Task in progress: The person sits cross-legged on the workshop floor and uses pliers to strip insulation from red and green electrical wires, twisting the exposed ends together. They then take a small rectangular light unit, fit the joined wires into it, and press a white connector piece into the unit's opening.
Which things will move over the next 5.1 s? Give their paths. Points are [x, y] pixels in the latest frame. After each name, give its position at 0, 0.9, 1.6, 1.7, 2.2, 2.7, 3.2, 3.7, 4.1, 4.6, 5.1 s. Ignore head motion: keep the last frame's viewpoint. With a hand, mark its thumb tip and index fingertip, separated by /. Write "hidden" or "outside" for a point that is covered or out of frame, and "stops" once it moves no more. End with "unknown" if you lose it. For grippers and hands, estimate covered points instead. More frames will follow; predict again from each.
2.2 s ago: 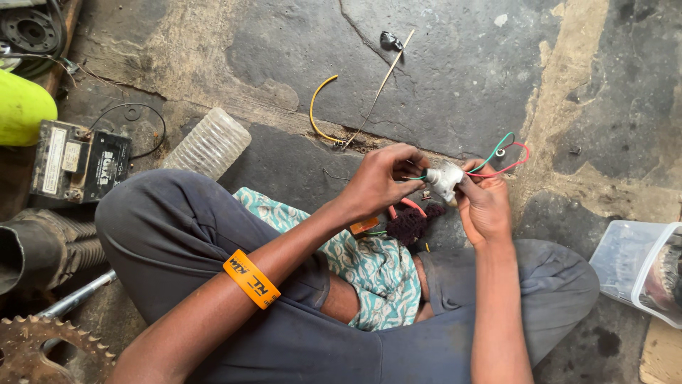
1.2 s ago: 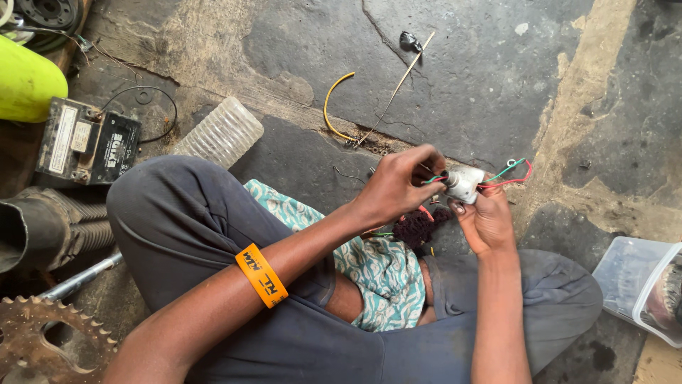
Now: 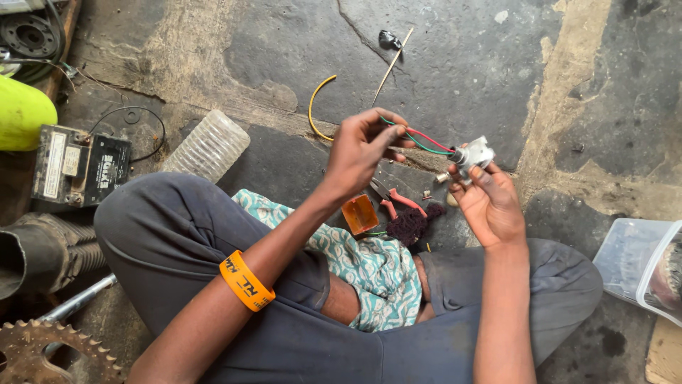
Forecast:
silver square light reflector unit: [474, 156] [527, 151] [451, 186] [451, 184] [467, 175] [469, 161] [462, 163] [459, 163] [461, 168] [472, 194] [476, 191]
red and green wires: [424, 141] [418, 128] [356, 154] [355, 152] [361, 145] [359, 159] [361, 159] [360, 165] [359, 165] [383, 148] [384, 149]
left hand: [400, 126]/[406, 125] [341, 108]/[320, 98] [426, 187]/[446, 154] [426, 188]/[444, 159] [434, 181]/[441, 162] [433, 175]/[437, 159] [437, 188]/[439, 164] [437, 181]/[432, 166] [436, 189]/[434, 166] [444, 201]/[457, 169] [443, 205]/[450, 180]
right hand: [478, 169]/[470, 149] [524, 169]/[531, 144] [437, 204]/[465, 170] [439, 203]/[466, 173] [462, 196]/[482, 169] [488, 172]/[469, 157] [483, 169]/[458, 158] [479, 172]/[461, 159] [465, 183]/[477, 169] [462, 214]/[487, 189] [468, 215]/[495, 187]

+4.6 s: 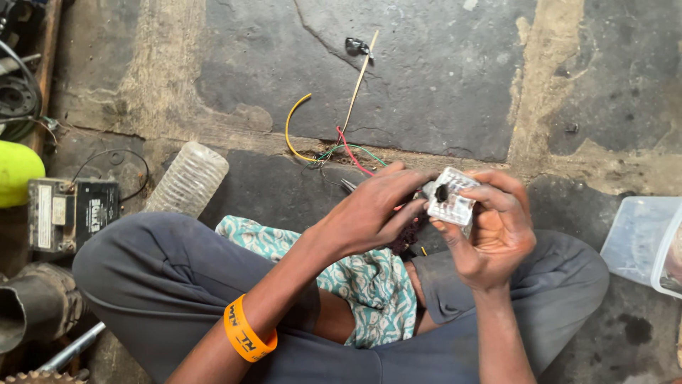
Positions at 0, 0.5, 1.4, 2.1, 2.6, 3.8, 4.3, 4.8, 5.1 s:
silver square light reflector unit: [452, 197] [455, 193] [432, 211] [446, 196] [438, 197] [418, 194] [415, 190] [436, 191] [437, 179]
red and green wires: [356, 160] [356, 161] [350, 161] [352, 158] [346, 155] [326, 150] [328, 156] [322, 160] [317, 157]
left hand: [425, 207]/[435, 172] [423, 212]/[428, 184] [403, 201]/[420, 190] [407, 200]/[411, 193] [403, 194]/[415, 183] [378, 195]/[386, 188] [373, 201]/[389, 193] [370, 211]/[393, 198] [369, 203]/[393, 183]
right hand: [442, 220]/[466, 190] [450, 220]/[475, 187] [428, 235]/[459, 198] [437, 225]/[468, 174] [435, 232]/[463, 172] [458, 168]/[445, 152] [434, 171]/[425, 158] [456, 166]/[446, 157] [449, 168]/[446, 153]

